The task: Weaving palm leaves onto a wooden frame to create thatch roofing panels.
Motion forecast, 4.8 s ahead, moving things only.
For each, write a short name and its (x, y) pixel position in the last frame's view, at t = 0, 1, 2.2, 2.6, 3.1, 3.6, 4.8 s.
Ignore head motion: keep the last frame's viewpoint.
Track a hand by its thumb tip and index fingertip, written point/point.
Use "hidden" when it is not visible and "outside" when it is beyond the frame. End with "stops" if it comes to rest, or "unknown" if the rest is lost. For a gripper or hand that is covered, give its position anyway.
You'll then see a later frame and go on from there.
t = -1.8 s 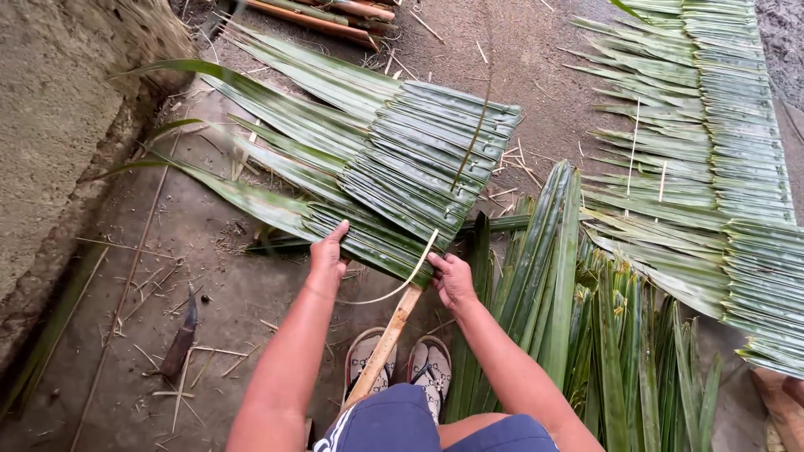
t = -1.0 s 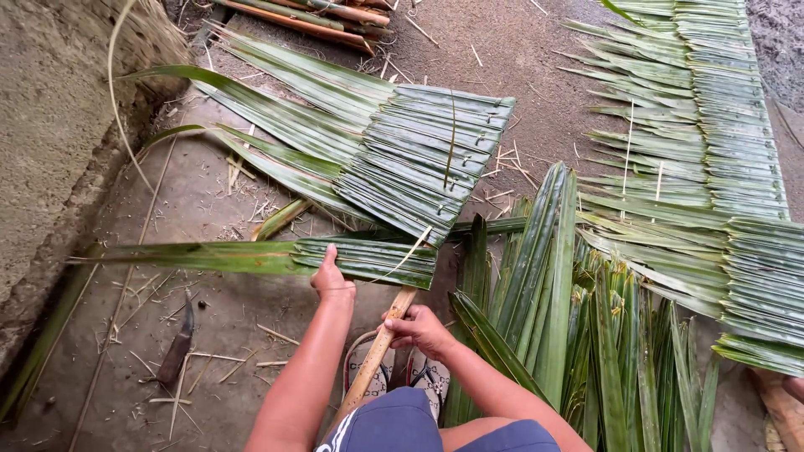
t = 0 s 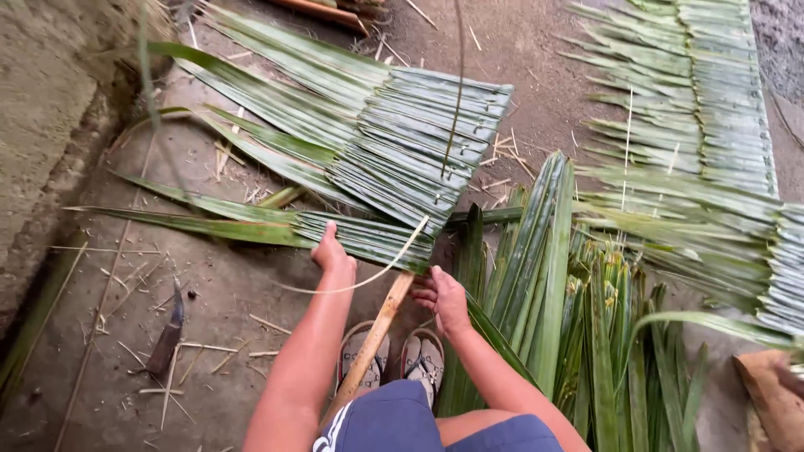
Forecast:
palm thatch panel on wooden stick: (400, 148) (401, 149) (402, 144) (405, 140) (413, 133) (407, 141) (404, 147)
folded palm leaves: (301, 230) (313, 218) (321, 202) stops
left hand: (330, 218)/(324, 230) (397, 228)/(392, 245) (402, 211)/(397, 224) (390, 214)/(380, 224) (392, 212)/(386, 222) (388, 216)/(378, 229) (418, 220)/(403, 240)
right hand: (437, 267)/(429, 270) (437, 244)/(436, 245) (439, 237)/(441, 237) (437, 234)/(441, 229) (437, 238)/(438, 221) (438, 247)/(446, 237) (442, 232)/(441, 233)

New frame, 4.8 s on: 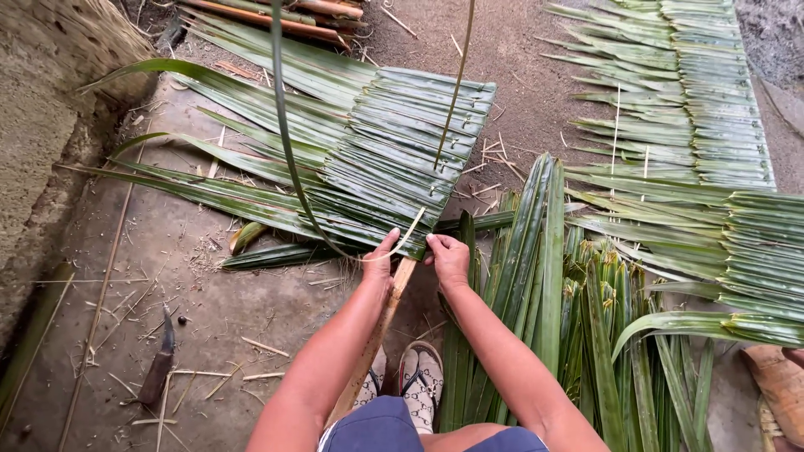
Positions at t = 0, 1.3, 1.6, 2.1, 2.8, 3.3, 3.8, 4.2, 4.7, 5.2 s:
thin binding strip: (383, 256) (383, 256) (383, 256) (383, 256) (383, 256) (383, 256) (383, 256) (383, 256) (305, 300) (265, 306)
right hand: (428, 236)/(428, 237) (427, 254)/(421, 258) (430, 249)/(424, 255) (425, 261)/(419, 274) (428, 231)/(430, 237) (425, 235)/(430, 237) (416, 238)/(428, 248) (437, 221)/(444, 228) (438, 165)/(441, 163) (431, 211)/(436, 213)

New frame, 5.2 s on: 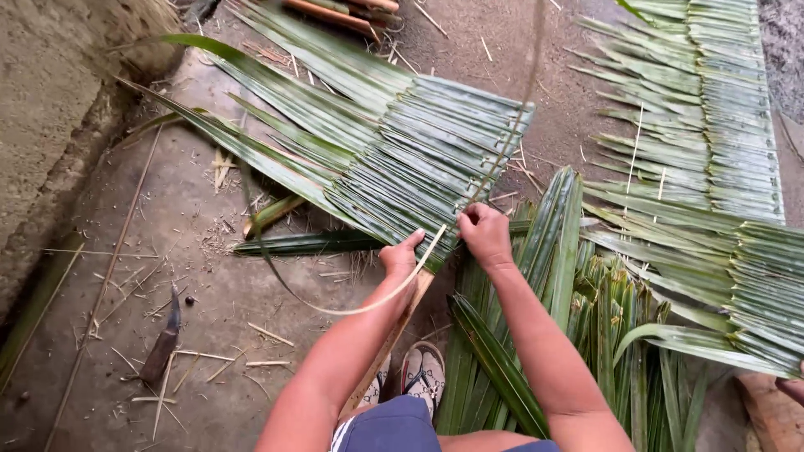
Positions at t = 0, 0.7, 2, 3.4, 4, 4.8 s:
palm thatch panel on wooden stick: (415, 163) (413, 164) (432, 141) (430, 143) (427, 146) (415, 166)
thin binding strip: (345, 313) (375, 345) (353, 367) (304, 357) (302, 342) (334, 345)
right hand: (456, 219)/(460, 221) (444, 231)/(447, 234) (452, 241)/(448, 232) (431, 252)/(429, 251) (425, 250)/(426, 246) (440, 249)/(442, 251)

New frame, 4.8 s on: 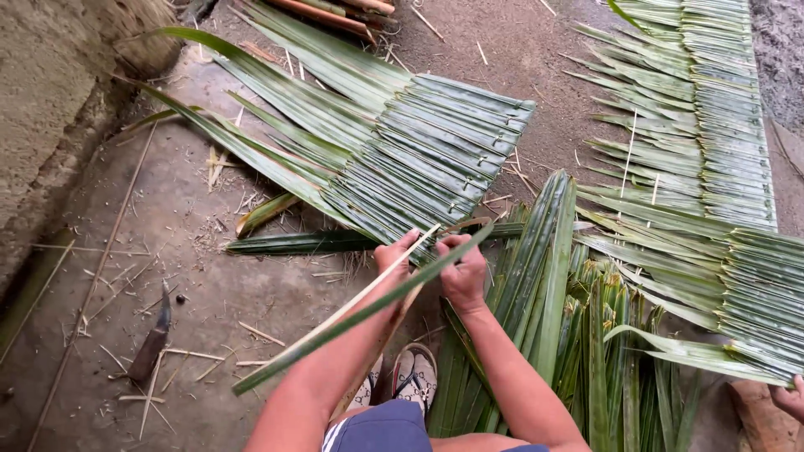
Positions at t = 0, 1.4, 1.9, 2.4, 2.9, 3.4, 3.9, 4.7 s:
palm thatch panel on wooden stick: (412, 163) (397, 168) (390, 168) (400, 161) stops
thin binding strip: (339, 320) (375, 36) (486, 295) (458, 188) (451, 201) (446, 207) (450, 199) (450, 194)
left hand: (418, 231)/(406, 243) (416, 232)/(399, 243) (400, 234)/(392, 251) (407, 232)/(393, 241) (409, 228)/(397, 239) (424, 237)/(414, 242) stops
right hand: (436, 244)/(439, 246) (433, 269)/(429, 265) (717, 138)/(797, 93) (461, 175)/(459, 184) (442, 197)/(447, 194) (427, 244)/(430, 246) (415, 261)/(423, 253) (427, 256)/(425, 250)

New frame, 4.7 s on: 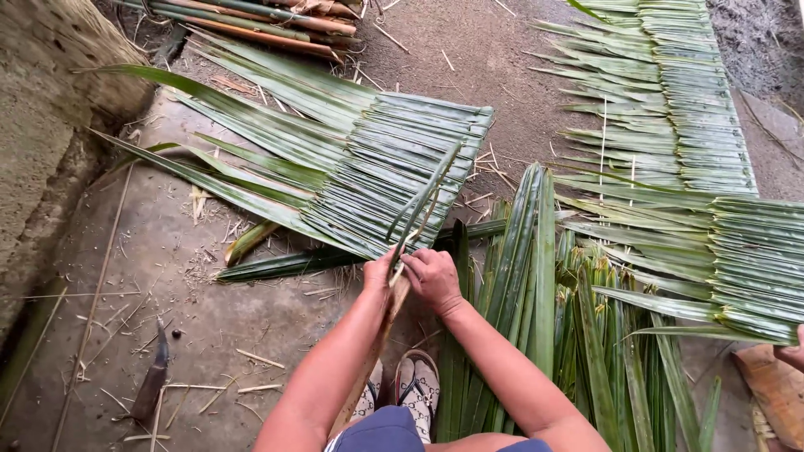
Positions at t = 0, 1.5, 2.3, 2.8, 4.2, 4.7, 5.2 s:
palm thatch panel on wooden stick: (377, 173) (376, 174) (378, 174) (371, 172) (391, 154) stops
thin binding strip: (421, 201) (398, 209) (382, 313) (386, 315) (393, 259) stops
dark green palm leaf: (472, 356) (472, 356) (472, 356) (472, 356) (491, 361) (472, 372) (472, 371)
left hand: (401, 247)/(395, 257) (401, 245)/(395, 254) (403, 246)/(394, 254) (395, 249)/(392, 254) (469, 339)/(451, 330) (441, 339)/(441, 338) (444, 335)/(439, 334)
right hand: (404, 264)/(403, 259) (397, 266)/(401, 263) (371, 318)/(370, 324) (365, 336)/(369, 340) (496, 371)/(497, 357) (718, 442)/outside (616, 313)/(632, 294)

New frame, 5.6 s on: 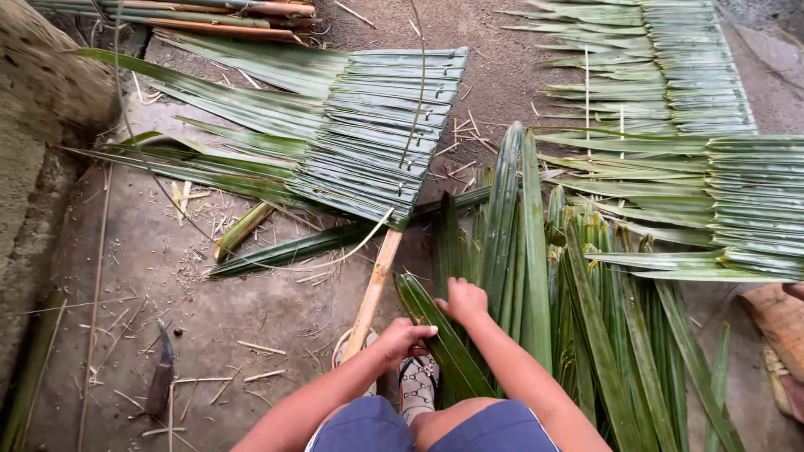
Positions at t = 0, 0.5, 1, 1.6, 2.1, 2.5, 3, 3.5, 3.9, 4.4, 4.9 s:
dark green palm leaf: (452, 349) (451, 350) (463, 337) (457, 335) (457, 344) (442, 341) (446, 346) (452, 304) (428, 290) (426, 284) (421, 283)
pale green palm leaf: (450, 257) (457, 254) (499, 231) (465, 306) (466, 328) (455, 321) (454, 322) (456, 277) (436, 271) (435, 265) (429, 264)
left hand: (434, 331)/(431, 333) (429, 324)/(425, 326) (445, 307)/(439, 306) (443, 295)/(442, 295) (428, 280)/(421, 283) (411, 283)/(404, 284) (368, 268)/(363, 271) (319, 245)/(316, 252) (316, 243)/(308, 254) (319, 228)/(315, 235) (316, 226)/(310, 236)
right hand: (440, 303)/(456, 289) (458, 289)/(464, 289) (520, 246)/(511, 250) (469, 318)/(478, 313) outside/(712, 414) (494, 439)/(481, 426) (451, 317)/(449, 300) (449, 274)/(452, 267) (414, 270)/(412, 256) (406, 254)/(404, 247) (396, 249)/(396, 246)

